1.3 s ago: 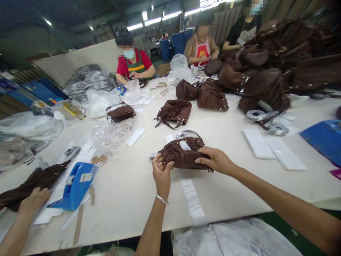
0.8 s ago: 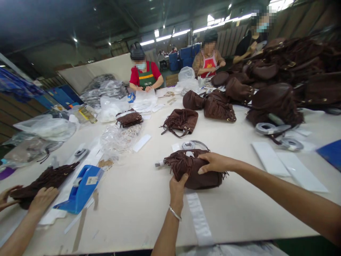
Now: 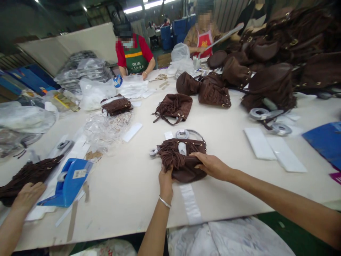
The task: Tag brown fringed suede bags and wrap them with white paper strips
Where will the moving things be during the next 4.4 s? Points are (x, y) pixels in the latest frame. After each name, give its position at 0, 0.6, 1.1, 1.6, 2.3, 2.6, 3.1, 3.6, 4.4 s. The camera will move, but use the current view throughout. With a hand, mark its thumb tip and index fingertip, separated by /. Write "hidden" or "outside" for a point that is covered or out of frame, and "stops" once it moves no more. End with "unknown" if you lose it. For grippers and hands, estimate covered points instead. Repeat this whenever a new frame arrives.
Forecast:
brown fringed suede bag: (182, 159) (184, 159) (184, 160) (185, 163) (188, 163) (189, 166) (189, 167) (188, 165) (187, 165)
left hand: (174, 165)/(173, 162) (184, 172)/(181, 168) (185, 177)/(183, 172) (184, 183)/(184, 176) (182, 179)/(184, 171) (182, 181)/(182, 169) (184, 177)/(178, 165) (183, 178)/(181, 167) (192, 181)/(198, 170)
right hand: (199, 165)/(191, 157) (201, 164)/(190, 155) (196, 175)/(183, 168) (192, 177)/(182, 173) (190, 160)/(185, 160) (157, 147)/(161, 144) (149, 144)/(147, 135) (145, 159)/(138, 145) (200, 143)/(202, 143)

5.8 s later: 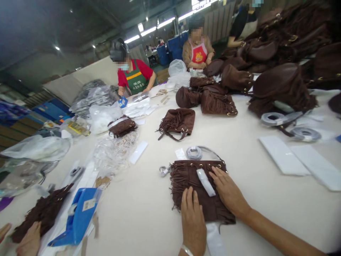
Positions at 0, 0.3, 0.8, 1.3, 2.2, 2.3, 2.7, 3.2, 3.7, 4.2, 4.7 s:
paper hang tag with string: hidden hidden hidden hidden (97, 182) (95, 182) (87, 187) (137, 188) (158, 189) (156, 186) (150, 182)
left hand: (195, 205)/(196, 190) (204, 220)/(199, 201) (174, 181)/(174, 171) (146, 192)/(150, 190) (109, 175)/(106, 176) (107, 175)/(103, 177) (87, 187)/(92, 190) (128, 205)/(135, 200) (145, 194)/(152, 182) (144, 189)/(148, 189) (142, 184)/(146, 182)
right hand: (220, 184)/(209, 173) (217, 184)/(205, 176) (181, 170)/(177, 165) (160, 160)/(159, 160) (139, 166)/(133, 164) (139, 167)/(134, 164) (130, 161)/(126, 160) (125, 179)/(132, 183) (145, 187)/(156, 187) (159, 179)/(151, 175) (152, 176)/(156, 179)

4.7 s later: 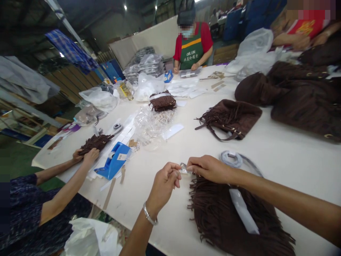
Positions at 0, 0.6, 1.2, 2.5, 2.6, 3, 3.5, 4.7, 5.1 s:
brown fringed suede bag: (237, 217) (237, 217) (237, 217) (237, 217) (237, 217) (237, 217) (237, 217) (237, 217) (226, 192)
paper hang tag with string: (185, 173) (202, 160) (196, 162) (201, 158) (201, 159) (200, 161) (199, 162) (195, 165) (193, 170)
left hand: (177, 172)/(180, 170) (202, 156)/(195, 156) (197, 161)/(195, 158) (192, 167)/(190, 163) (193, 171)/(192, 164) (190, 172)/(191, 170) (190, 170)/(191, 169) (188, 170)/(191, 165) (186, 171)/(187, 169)
right hand: (189, 169)/(191, 173) (204, 161)/(195, 158) (200, 160)/(196, 161) (199, 160)/(199, 163) (200, 161)/(200, 164) (200, 163)/(198, 166) (200, 165)/(197, 167) (197, 165)/(197, 169) (195, 167)/(196, 171)

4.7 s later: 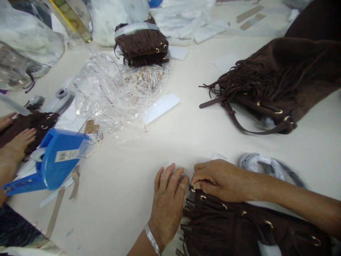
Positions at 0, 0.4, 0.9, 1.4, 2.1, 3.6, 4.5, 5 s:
brown fringed suede bag: (253, 229) (251, 234) (249, 236) (248, 238) (251, 249) outside outside outside
paper hang tag with string: (196, 184) (193, 187) hidden hidden hidden (181, 206) (194, 181) (196, 183)
left hand: (183, 188)/(188, 179) (180, 194)/(182, 191) (187, 198)/(190, 198) (188, 197)/(193, 200) (181, 205)/(186, 206) (176, 228)/(178, 238) (195, 206)/(197, 208) (193, 215)/(198, 220)
right hand: (201, 185)/(199, 192) (196, 188)/(197, 193) (196, 191)/(195, 191) (196, 191)/(196, 193) (200, 197)/(195, 194) (195, 220)/(187, 216) (200, 203)/(194, 198) (205, 190)/(201, 189)

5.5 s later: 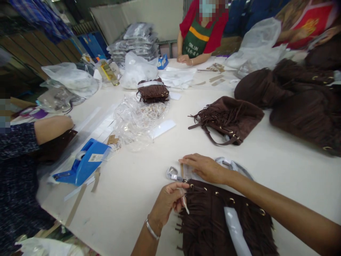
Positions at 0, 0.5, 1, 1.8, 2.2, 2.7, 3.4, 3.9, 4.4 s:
brown fringed suede bag: (226, 222) (226, 222) (226, 222) (226, 222) (220, 228) (223, 229) (228, 231) (229, 228) (225, 218)
paper hang tag with string: (185, 171) (190, 166) (181, 179) (181, 184) (152, 198) (158, 199) (151, 205) stops
small wrapped strap coil: (172, 174) (172, 174) (172, 174) (172, 174) (172, 174) (172, 174) (170, 181) (200, 180) (196, 177)
left hand: (184, 191)/(188, 188) (172, 206)/(170, 198) (163, 187)/(170, 182) (183, 189)/(182, 187) (150, 196)/(152, 192) (163, 196)/(162, 185) (188, 202)/(190, 193) (190, 204)/(190, 199) (190, 189)/(192, 188)
right hand: (196, 170)/(180, 162) (192, 167)/(189, 168) (195, 176)/(191, 179) (186, 188)/(182, 189) (190, 194)/(185, 183) (204, 196)/(203, 193) (169, 182)/(162, 181) (202, 190)/(195, 181) (195, 183)/(191, 183)

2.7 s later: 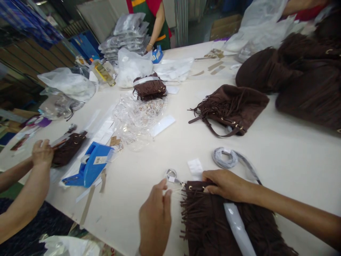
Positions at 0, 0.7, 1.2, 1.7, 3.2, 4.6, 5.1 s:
brown fringed suede bag: (229, 222) (235, 223) (235, 221) (231, 211) (236, 218) (249, 223) (267, 231)
paper hang tag with string: (164, 195) (159, 202) stops
large wrapped strap coil: (225, 157) (225, 157) (225, 157) (225, 157) (225, 157) (225, 157) (231, 163)
small wrapped strap coil: (171, 176) (173, 176) (203, 174) (198, 170) (208, 169) hidden hidden
left hand: (166, 193)/(165, 182) (192, 197)/(194, 188) (194, 199)/(194, 195) (193, 185)/(196, 184) (200, 191)/(205, 194) (199, 192)/(199, 189) (237, 199)/(237, 192)
right hand: (208, 190)/(207, 187) (172, 178)/(165, 178) (205, 185)/(198, 177) (198, 179)/(194, 178) (211, 179)/(201, 178) (234, 185)/(227, 193) (239, 158)/(236, 154)

